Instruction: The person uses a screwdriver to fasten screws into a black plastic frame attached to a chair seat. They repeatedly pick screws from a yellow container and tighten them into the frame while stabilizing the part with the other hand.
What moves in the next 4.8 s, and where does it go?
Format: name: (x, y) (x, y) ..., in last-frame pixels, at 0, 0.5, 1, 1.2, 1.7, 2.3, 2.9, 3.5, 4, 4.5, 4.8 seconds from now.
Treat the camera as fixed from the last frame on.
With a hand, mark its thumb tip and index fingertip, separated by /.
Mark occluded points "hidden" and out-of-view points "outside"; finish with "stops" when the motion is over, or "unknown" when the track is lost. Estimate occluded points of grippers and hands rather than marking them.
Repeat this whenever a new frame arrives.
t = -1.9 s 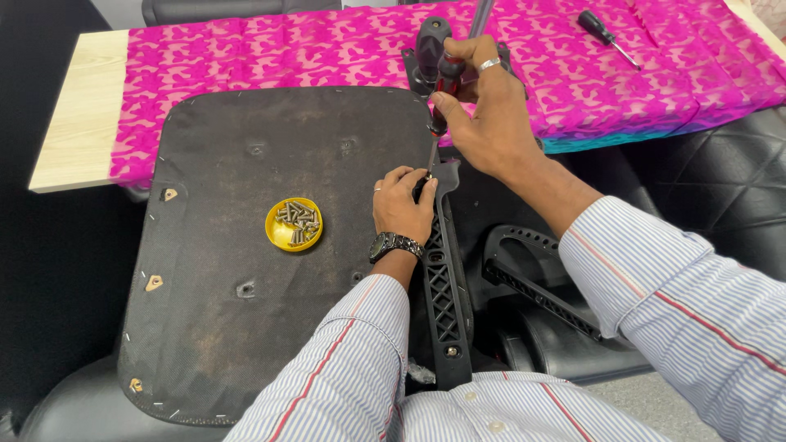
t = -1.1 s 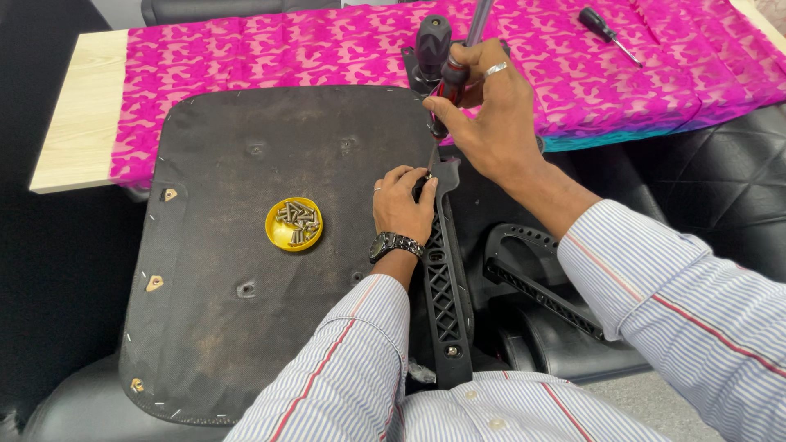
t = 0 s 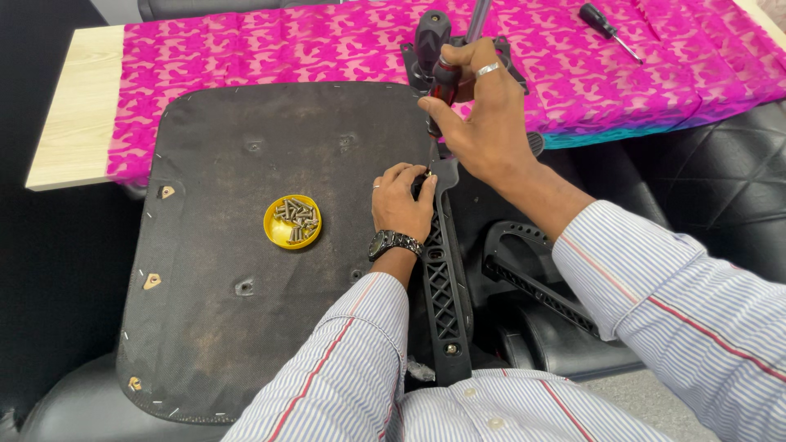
right hand: (425, 98)/(448, 57) (420, 96)/(434, 56) (420, 98)/(429, 56) (414, 99)/(434, 61) (427, 96)/(442, 57) (430, 98)/(451, 52) (428, 101)/(444, 57) (425, 103)/(438, 60) (421, 104)/(442, 62) (421, 110)/(437, 72) (417, 113)/(433, 69)

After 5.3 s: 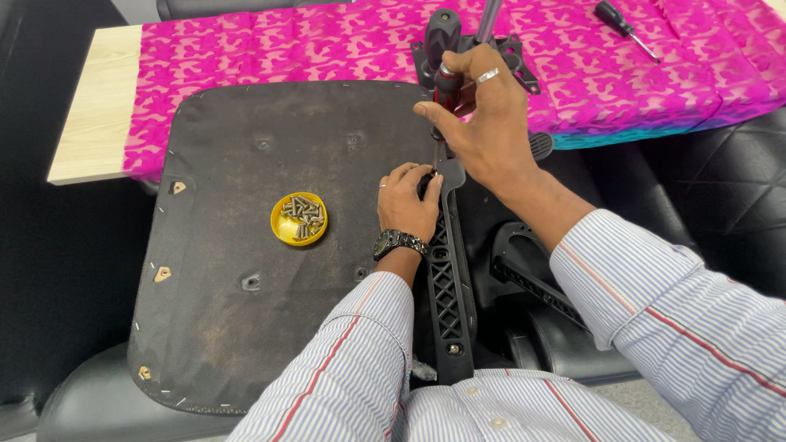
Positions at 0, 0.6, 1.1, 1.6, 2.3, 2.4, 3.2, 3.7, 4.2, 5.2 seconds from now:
right hand: (424, 105)/(449, 65) (443, 94)/(457, 53) (431, 106)/(445, 60) (436, 106)/(457, 60) (423, 107)/(436, 64) (422, 107)/(441, 65) (429, 95)/(441, 57) (425, 97)/(438, 62) (429, 103)/(450, 68) (442, 105)/(464, 56)

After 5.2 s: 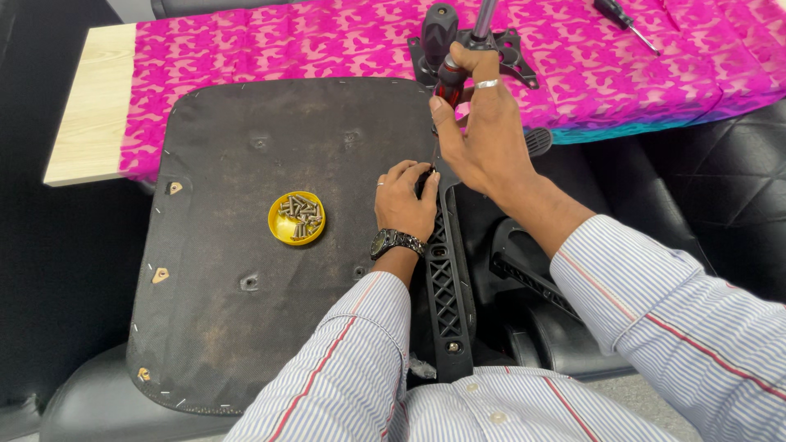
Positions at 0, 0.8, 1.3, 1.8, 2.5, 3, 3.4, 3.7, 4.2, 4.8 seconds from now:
left hand: (435, 177)/(427, 169) (437, 176)/(429, 168) (436, 178)/(427, 169) (434, 178)/(426, 170) (434, 179)/(425, 171) (434, 179)/(426, 170) (432, 178)/(424, 170) (432, 178)/(423, 170) (447, 197)/(408, 150) (445, 203)/(407, 147)
right hand: (438, 103)/(458, 52) (439, 101)/(457, 59) (439, 99)/(457, 58) (439, 104)/(464, 67) (445, 110)/(468, 66) (441, 111)/(468, 70) (441, 107)/(469, 67) (444, 105)/(469, 67) (440, 103)/(464, 59) (437, 106)/(456, 67)

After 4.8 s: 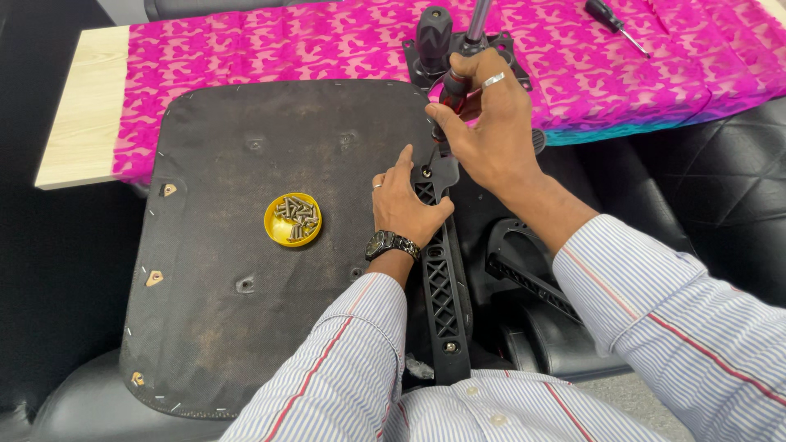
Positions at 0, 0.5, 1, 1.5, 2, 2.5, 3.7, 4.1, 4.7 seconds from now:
right hand: (435, 106)/(455, 66) (439, 98)/(464, 60) (431, 101)/(455, 57) (427, 102)/(452, 64) (432, 100)/(461, 65) (434, 95)/(458, 58) (429, 93)/(447, 57) (428, 98)/(453, 59) (436, 96)/(455, 49)

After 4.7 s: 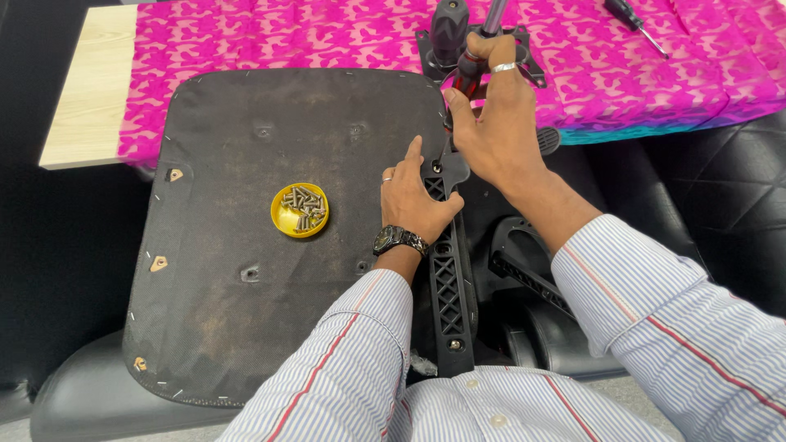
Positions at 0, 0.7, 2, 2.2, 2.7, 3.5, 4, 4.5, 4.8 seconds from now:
red and black screwdriver: (461, 96) (462, 97) (457, 98) (456, 101) (461, 98) (472, 97) (479, 100) (474, 101) (467, 104)
right hand: (451, 91)/(473, 43) (444, 92)/(478, 49) (449, 88)/(472, 44) (442, 95)/(470, 55) (447, 91)/(477, 60) (456, 101)/(489, 51) (465, 102)/(495, 53) (459, 107)/(487, 62) (453, 108)/(478, 65)

